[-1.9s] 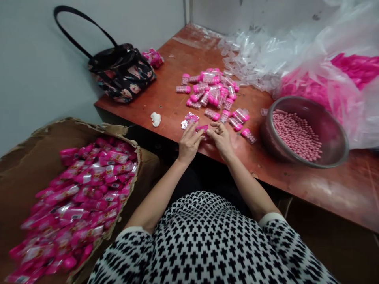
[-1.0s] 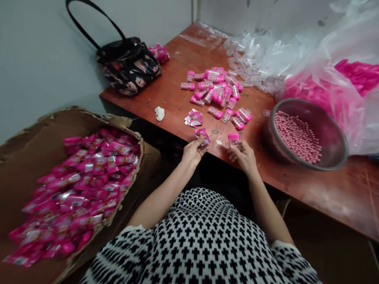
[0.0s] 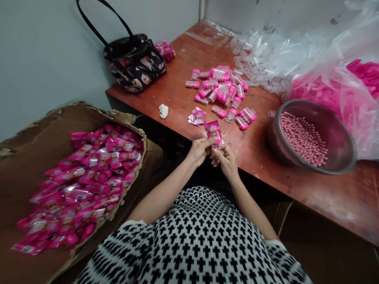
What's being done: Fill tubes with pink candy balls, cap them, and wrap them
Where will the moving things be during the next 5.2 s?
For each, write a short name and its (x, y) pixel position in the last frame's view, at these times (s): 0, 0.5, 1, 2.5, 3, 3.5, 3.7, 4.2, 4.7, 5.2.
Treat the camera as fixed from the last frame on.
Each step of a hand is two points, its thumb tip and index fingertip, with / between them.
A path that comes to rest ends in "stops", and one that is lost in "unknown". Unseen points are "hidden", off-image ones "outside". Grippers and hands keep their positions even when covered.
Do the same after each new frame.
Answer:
pink printed wrapper sleeve: hidden hidden hidden (199, 115) (208, 134) (209, 140) (204, 140) (199, 136) (206, 134) (207, 133)
pink-capped candy tube: (241, 122) (241, 122) (241, 122) (241, 122) (241, 122) (234, 128) (231, 126) (223, 137) (216, 146) (216, 146)
left hand: (218, 139)/(216, 144) (219, 138)/(216, 145) (216, 139)/(214, 144) (200, 121)/(203, 119) (209, 135)/(207, 135) (211, 141)/(208, 143) (207, 138)/(204, 142) (199, 133)/(198, 135) (205, 132)/(206, 135) (208, 132)/(207, 134)
right hand: (215, 150)/(215, 150) (215, 148)/(215, 150) (212, 151)/(214, 150) (218, 140)/(218, 144) (213, 130)/(216, 125) (236, 129)/(239, 132) (237, 129)/(235, 125) (224, 140)/(222, 143) (216, 150)/(215, 151) (218, 149)/(215, 150)

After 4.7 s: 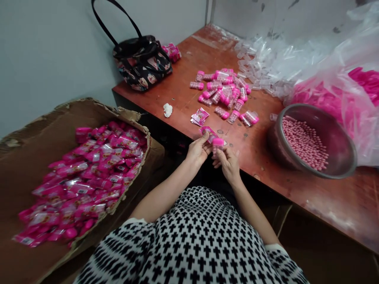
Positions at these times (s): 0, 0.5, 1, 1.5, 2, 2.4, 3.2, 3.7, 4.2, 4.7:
pink printed wrapper sleeve: (208, 134) (210, 133) (213, 134) (218, 133) (218, 134) (214, 134) (212, 137) (119, 129) hidden hidden
pink-capped candy tube: (218, 146) (218, 145) (217, 145) (221, 145) (220, 146) (218, 144) (215, 145) (115, 130) hidden hidden
left hand: (208, 132)/(208, 135) (211, 132)/(210, 134) (213, 131)/(213, 135) (221, 138)/(219, 142) (222, 141)/(220, 146) (221, 141)/(218, 146) (217, 143)/(215, 149) (146, 130)/(161, 122) (175, 112)/(171, 107) (198, 119)/(201, 116)

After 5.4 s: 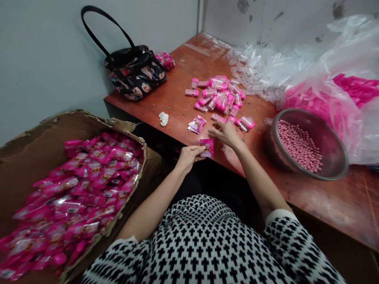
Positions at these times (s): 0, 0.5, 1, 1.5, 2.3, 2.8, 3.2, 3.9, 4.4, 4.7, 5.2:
pink printed wrapper sleeve: (206, 148) (196, 143) (194, 141) (204, 138) (210, 139) (210, 141) (141, 140) hidden hidden hidden hidden
pink-capped candy tube: (219, 119) (215, 135) (215, 141) (212, 150) (214, 151) (212, 150) (146, 140) hidden hidden hidden hidden
pink printed wrapper sleeve: hidden hidden hidden hidden hidden hidden hidden (199, 122) (212, 144) (209, 148) (205, 143)
pink-capped candy tube: (242, 125) (242, 125) (242, 125) (242, 125) (242, 125) (242, 125) (242, 125) (242, 125) (242, 125) (241, 122) (234, 139)
left hand: (206, 147)/(206, 149) (195, 142)/(194, 144) (193, 138)/(194, 140) (204, 137)/(203, 143) (215, 144)/(214, 149) (215, 149)/(214, 152) (149, 144)/(168, 136) (200, 128)/(201, 125) (213, 143)/(212, 145) (213, 145)/(209, 147) (204, 144)/(204, 143)
right hand: (209, 130)/(212, 126) (225, 132)/(223, 128) (214, 145)/(217, 147) (212, 157)/(214, 157) (214, 156)/(217, 156) (216, 156)/(216, 152) (209, 152)/(211, 151) (212, 140)/(213, 141) (216, 139)/(216, 133) (241, 121)/(243, 117) (238, 141)/(238, 135)

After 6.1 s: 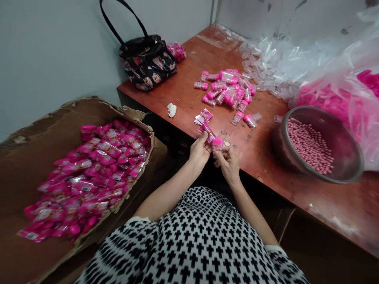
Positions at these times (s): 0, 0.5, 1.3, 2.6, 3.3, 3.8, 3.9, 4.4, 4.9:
pink printed wrapper sleeve: (208, 133) (213, 132) (219, 135) hidden hidden hidden hidden hidden hidden
pink printed wrapper sleeve: hidden hidden hidden hidden (217, 124) (215, 139) (211, 139) (207, 133) (216, 129)
pink-capped candy tube: (237, 118) (237, 118) (237, 118) (237, 118) (237, 118) (239, 117) (238, 117) (220, 142) (221, 143)
left hand: (207, 130)/(207, 135) (216, 132)/(214, 137) (225, 141)/(222, 144) (189, 121)/(183, 111) (214, 130)/(213, 124) (217, 139)/(214, 142) (214, 138)/(212, 141) (206, 128)/(206, 131) (218, 130)/(217, 135)
right hand: (217, 152)/(219, 151) (218, 150)/(220, 151) (221, 150)/(224, 151) (223, 142)/(223, 146) (219, 126)/(223, 122) (235, 116)/(239, 121) (235, 117)/(240, 122) (221, 147)/(225, 149) (221, 148)/(224, 150)

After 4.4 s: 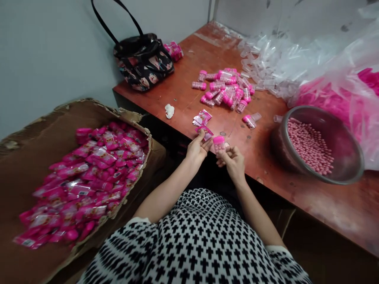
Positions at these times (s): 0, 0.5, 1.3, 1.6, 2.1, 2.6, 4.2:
pink printed wrapper sleeve: (206, 135) (215, 131) (218, 132) (220, 130) (216, 134) (217, 137) hidden
left hand: (205, 129)/(205, 133) (218, 132)/(216, 137) (225, 138)/(223, 143) (225, 142)/(223, 145) (224, 140)/(222, 144) (223, 148)/(220, 151) unknown
right hand: (220, 150)/(224, 151) (220, 151)/(224, 152) (223, 149)/(226, 150) (222, 150)/(226, 152) (220, 153)/(224, 153) (223, 155)/(224, 150) (218, 135)/(219, 129)

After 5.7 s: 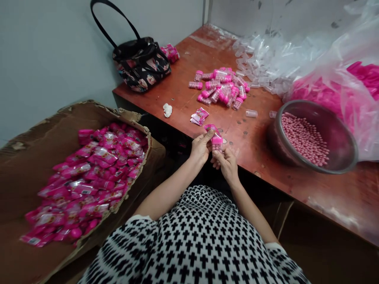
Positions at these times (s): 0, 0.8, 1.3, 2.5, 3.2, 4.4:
pink printed wrapper sleeve: (211, 131) (219, 129) (219, 131) hidden hidden hidden
pink-capped candy tube: (217, 145) (223, 141) (223, 142) hidden hidden hidden
pink printed wrapper sleeve: hidden hidden hidden hidden (201, 115) (210, 129)
left hand: (214, 129)/(212, 134) (224, 136)/(223, 140) (223, 139)/(220, 143) (161, 121)/(157, 113) (198, 119)/(199, 113) (211, 129)/(209, 131)
right hand: (216, 151)/(216, 152) (219, 148)/(220, 150) (218, 148)/(220, 152) (215, 145)/(216, 149) (215, 144)/(216, 149) (220, 98)/(223, 95)

